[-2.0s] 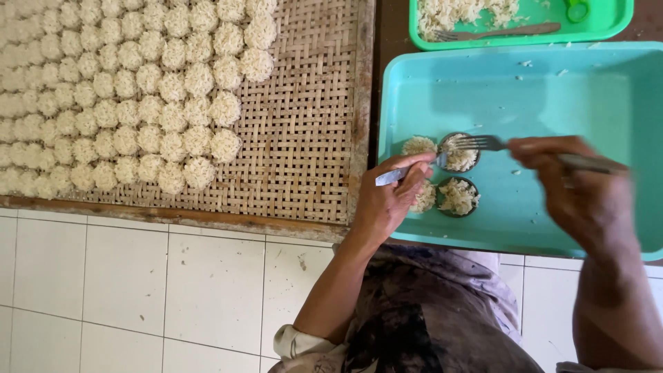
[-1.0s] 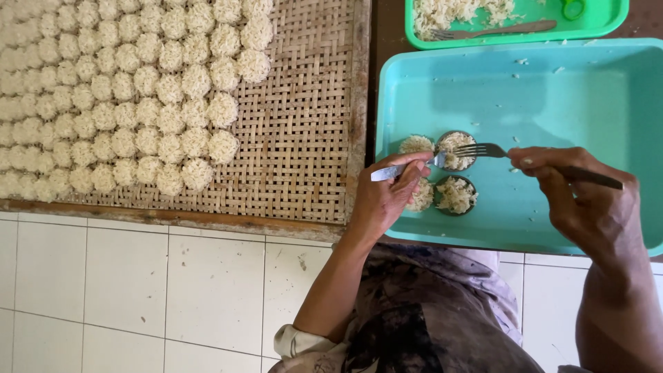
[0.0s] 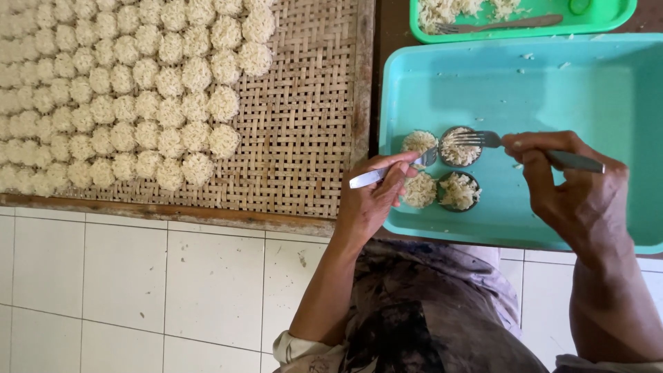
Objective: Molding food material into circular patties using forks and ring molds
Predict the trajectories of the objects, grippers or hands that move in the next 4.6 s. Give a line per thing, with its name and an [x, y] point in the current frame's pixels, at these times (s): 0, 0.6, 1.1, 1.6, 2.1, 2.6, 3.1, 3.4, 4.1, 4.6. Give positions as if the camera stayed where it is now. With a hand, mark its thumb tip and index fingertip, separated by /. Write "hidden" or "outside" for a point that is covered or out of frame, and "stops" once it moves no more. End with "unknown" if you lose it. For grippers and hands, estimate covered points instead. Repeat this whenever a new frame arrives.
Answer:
shiny silver fork: [394, 170] [401, 173] [398, 171] [386, 172] [405, 175] [418, 177] [400, 191] [406, 205] [421, 195] [418, 195]
long dark metal fork: [528, 149] [520, 164] [516, 163] [516, 160] [532, 165] [535, 168] [565, 189] [543, 182] [539, 192] [554, 196]
left hand: [406, 169]/[415, 155] [416, 174]/[423, 159] [413, 172]/[420, 156] [398, 171]/[406, 156] [422, 177]/[428, 160] [432, 183]/[438, 163] [417, 192]/[425, 178] [421, 206]/[430, 193] [433, 202]/[444, 182] [434, 203]/[440, 183]
right hand: [521, 149]/[520, 144] [519, 166]/[517, 159] [518, 164]/[513, 157] [518, 158]/[513, 152] [528, 162]/[524, 155] [535, 166]/[531, 163] [560, 195]/[549, 182] [542, 182]/[538, 179] [531, 197]/[526, 185] [550, 200]/[546, 186]

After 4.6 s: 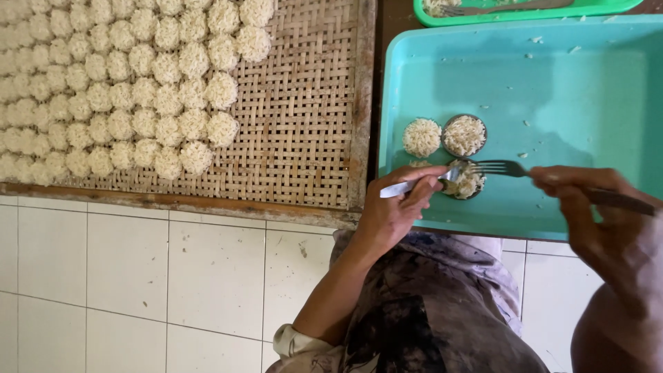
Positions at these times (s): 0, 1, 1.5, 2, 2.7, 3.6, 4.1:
shiny silver fork: [420, 183] [425, 186] [423, 186] [397, 185] [391, 191] [402, 190] [413, 195]
long dark metal fork: [561, 183] [534, 179] [536, 184] [535, 177] [520, 181] [557, 195] [535, 178]
left hand: [436, 192]/[442, 171] [440, 190]/[448, 176] [440, 188]/[449, 174] [412, 186]/[421, 169] [406, 189]/[416, 175] [417, 193]/[426, 177] [428, 198]/[439, 182]
right hand: [558, 187]/[553, 173] [533, 182]/[528, 171] [535, 194]/[534, 185] [531, 188]/[528, 177] [512, 190]/[510, 178] [553, 200]/[547, 186] [542, 183]/[534, 174]

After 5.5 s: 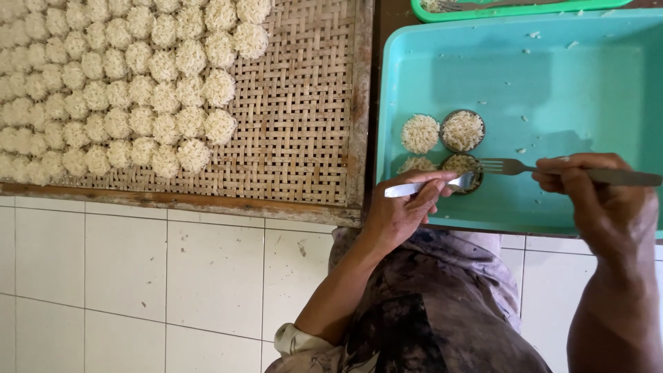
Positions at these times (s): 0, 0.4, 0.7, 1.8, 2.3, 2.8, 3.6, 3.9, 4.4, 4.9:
shiny silver fork: [427, 185] [415, 181] [416, 181] [428, 179] [406, 184] [404, 181] [386, 184] [382, 183] [397, 192] [404, 193]
long dark metal fork: [570, 172] [568, 178] [564, 184] [554, 187] [542, 185] [531, 185] [509, 187] [507, 200] [541, 194] [531, 199]
left hand: [442, 187]/[451, 175] [428, 181]/[437, 167] [432, 183]/[441, 169] [440, 182]/[450, 168] [420, 183]/[428, 171] [418, 181]/[426, 168] [397, 182]/[407, 165] [395, 181]/[405, 166] [411, 192]/[422, 181] [419, 194]/[428, 184]
right hand: [566, 165]/[558, 162] [566, 177]/[561, 166] [560, 173]/[559, 171] [548, 189]/[547, 176] [534, 191]/[537, 185] [530, 192]/[531, 184] [509, 197]/[504, 190] [507, 205]/[501, 198] [538, 206]/[531, 189] [534, 212]/[529, 199]

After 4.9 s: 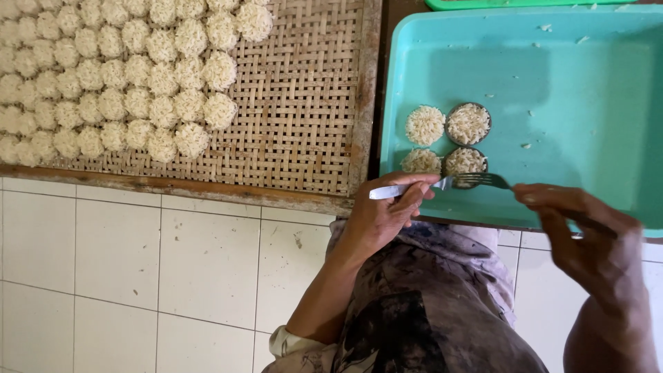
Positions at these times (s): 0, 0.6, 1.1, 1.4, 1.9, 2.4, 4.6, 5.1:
shiny silver fork: [409, 189] [408, 185] [409, 186] [406, 187] [411, 184] [417, 187] [449, 161] [431, 118]
long dark metal fork: [539, 199] [554, 195] [530, 194] [557, 199] [560, 191] [544, 182] [455, 139] [423, 93]
left hand: [425, 190]/[435, 180] [423, 188]/[432, 177] [425, 189]/[433, 176] [420, 186]/[430, 173] [428, 185]/[437, 172] [434, 189]/[444, 174] [476, 156]/[488, 149] [454, 116]/[468, 107]
right hand: [541, 212]/[538, 198] [548, 208]/[545, 191] [530, 200]/[527, 192] [548, 208]/[543, 194] [561, 194]/[560, 184] [546, 188]/[543, 176] unknown

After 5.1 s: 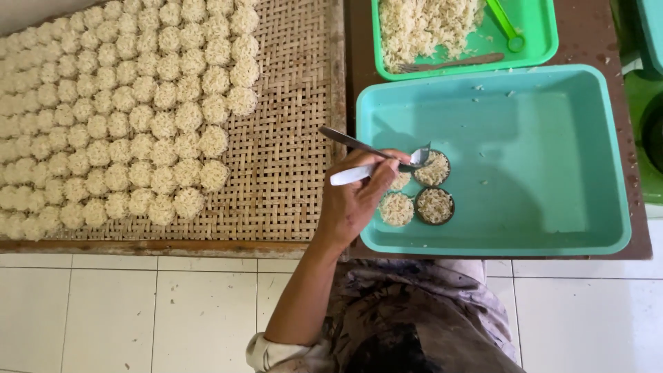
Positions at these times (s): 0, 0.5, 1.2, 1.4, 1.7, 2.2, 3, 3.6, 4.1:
shiny silver fork: [380, 168] [352, 64] [351, 10] [356, 19] [352, 22] [343, 15] [343, 24] [340, 47] [354, 78]
long dark metal fork: [371, 150] [336, 50] [337, 7] [341, 17] [340, 20] [328, 10] [328, 17] [327, 38] [339, 70]
green plastic spatula: [502, 20] [502, 20] [464, 30] [423, 40] [407, 23] outside outside [433, 8] [433, 8]
left hand: [396, 165]/[406, 158] [360, 56]/[366, 46] outside [353, 5]/outside [352, 14]/[354, 1] outside [341, 9]/outside [341, 34]/[349, 28] [355, 71]/[362, 61]

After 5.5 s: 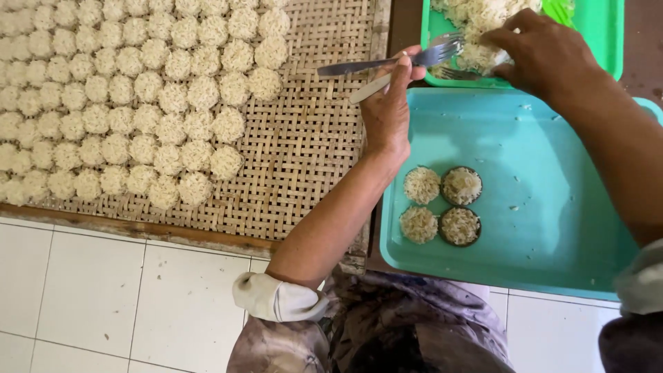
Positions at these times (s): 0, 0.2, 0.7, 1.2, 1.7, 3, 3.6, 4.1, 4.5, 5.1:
shiny silver fork: [402, 73] [403, 72] [404, 72] [406, 73] [406, 67] [403, 105] [407, 136] [408, 140] [410, 147] [444, 187]
long dark metal fork: [390, 62] [391, 62] [392, 62] [394, 63] [395, 55] [391, 94] [396, 127] [395, 129] [399, 134] [464, 160]
clump of sticky rice: hidden hidden hidden hidden [482, 23] [514, 140] [465, 209] [458, 213] stops
left hand: [407, 63]/[416, 55] [407, 63]/[416, 53] [409, 66]/[418, 60] [411, 63]/[422, 60] [412, 53]/[423, 46] [407, 98]/[417, 91] [408, 134]/[419, 143] [411, 141]/[422, 142] [419, 149]/[427, 141] [468, 188]/[465, 189]
right hand: [500, 68]/[487, 36] [501, 58]/[496, 33] [533, 40]/[544, 27] [538, 35]/[548, 22] [479, 29]/outside [529, 148]/[509, 139] [468, 213]/[462, 201] [480, 214]/[463, 207] [475, 211]/[467, 205] [467, 180]/[473, 152]

